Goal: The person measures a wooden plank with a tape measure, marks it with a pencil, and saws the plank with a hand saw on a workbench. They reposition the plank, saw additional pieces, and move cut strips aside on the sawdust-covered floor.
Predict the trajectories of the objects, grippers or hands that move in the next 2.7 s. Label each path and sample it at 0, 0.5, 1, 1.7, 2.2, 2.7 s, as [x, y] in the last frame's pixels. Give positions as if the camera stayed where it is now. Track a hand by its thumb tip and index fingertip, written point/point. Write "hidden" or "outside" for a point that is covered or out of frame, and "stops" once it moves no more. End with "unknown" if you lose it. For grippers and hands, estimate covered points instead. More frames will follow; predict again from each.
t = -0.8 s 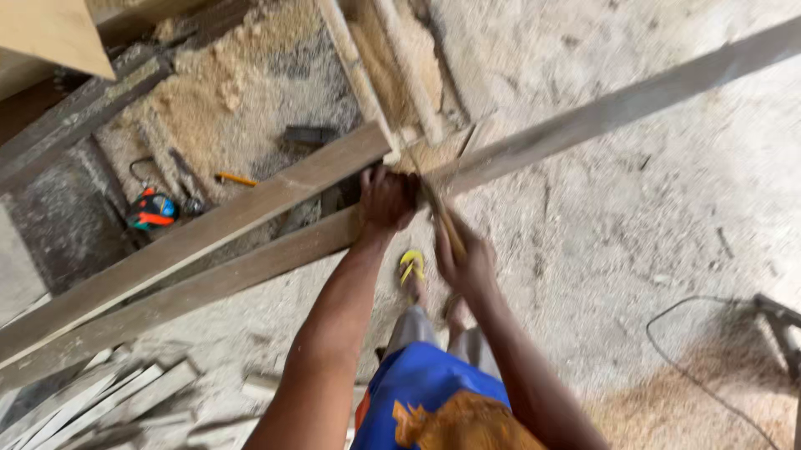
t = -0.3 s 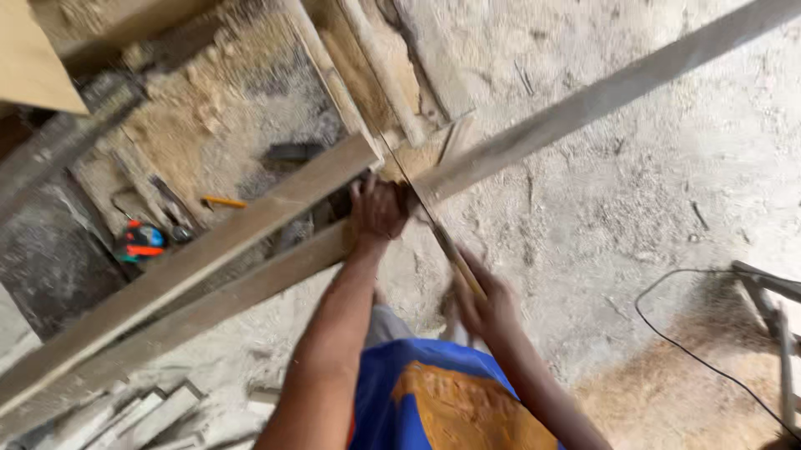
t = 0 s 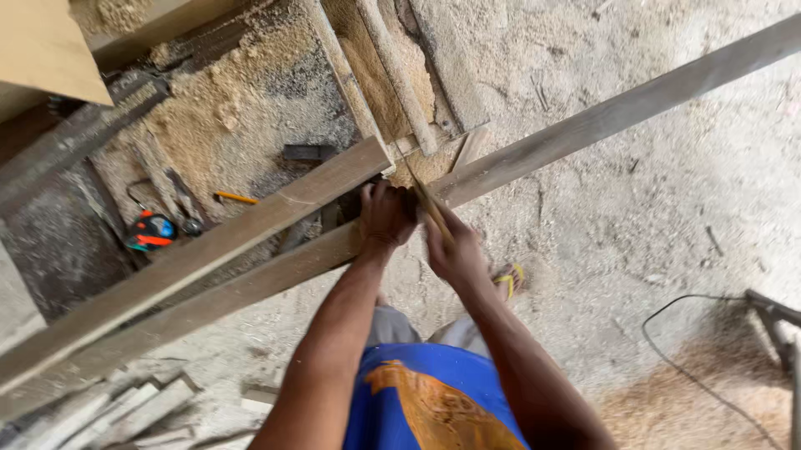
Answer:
hand saw with wooden handle: [427, 200] [429, 206] [435, 215] [478, 300] [483, 309] [490, 316]
left hand: [417, 201]/[408, 203] [421, 200]/[406, 206] [422, 198]/[410, 200] [418, 190]/[407, 200] [418, 184]/[407, 190] [420, 191]/[409, 198]
right hand: [436, 240]/[437, 215] [441, 242]/[444, 216] [449, 258]/[452, 233] [493, 336]/[492, 303] [500, 358]/[498, 320] [505, 357]/[502, 319]

